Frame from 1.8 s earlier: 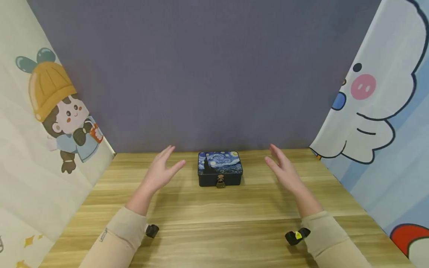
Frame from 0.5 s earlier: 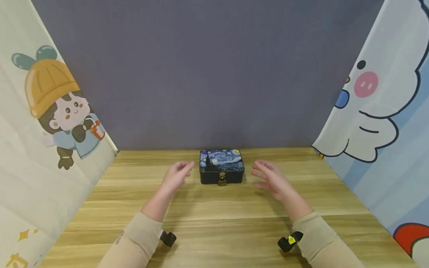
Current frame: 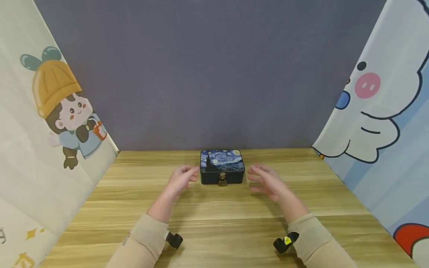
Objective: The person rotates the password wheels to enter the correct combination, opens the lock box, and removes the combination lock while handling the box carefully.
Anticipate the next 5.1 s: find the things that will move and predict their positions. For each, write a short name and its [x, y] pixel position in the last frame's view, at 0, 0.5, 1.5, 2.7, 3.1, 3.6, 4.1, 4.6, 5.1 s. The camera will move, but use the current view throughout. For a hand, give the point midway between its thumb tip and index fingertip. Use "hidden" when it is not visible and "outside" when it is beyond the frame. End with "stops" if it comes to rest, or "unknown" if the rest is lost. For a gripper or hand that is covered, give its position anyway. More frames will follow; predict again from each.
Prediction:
left hand: [199, 169] [205, 175] [216, 182] [221, 188] [222, 190] [223, 190] [225, 187] [225, 185] [224, 183]
right hand: [254, 168] [250, 173] [235, 181] [228, 186] [229, 187] [229, 186] [231, 182] [232, 183] [234, 179]

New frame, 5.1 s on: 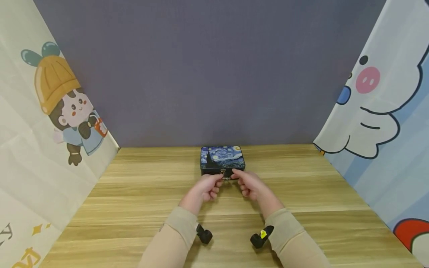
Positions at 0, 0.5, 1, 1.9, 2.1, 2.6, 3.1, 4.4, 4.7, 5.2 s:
small brass combination padlock: [227, 176] [226, 177] [224, 176] [223, 177] [223, 178] [217, 188] stops
left hand: [224, 179] [223, 180] [222, 179] [222, 179] [223, 179] [217, 190] stops
right hand: [234, 175] [234, 174] [231, 176] [228, 180] [227, 180] [219, 192] stops

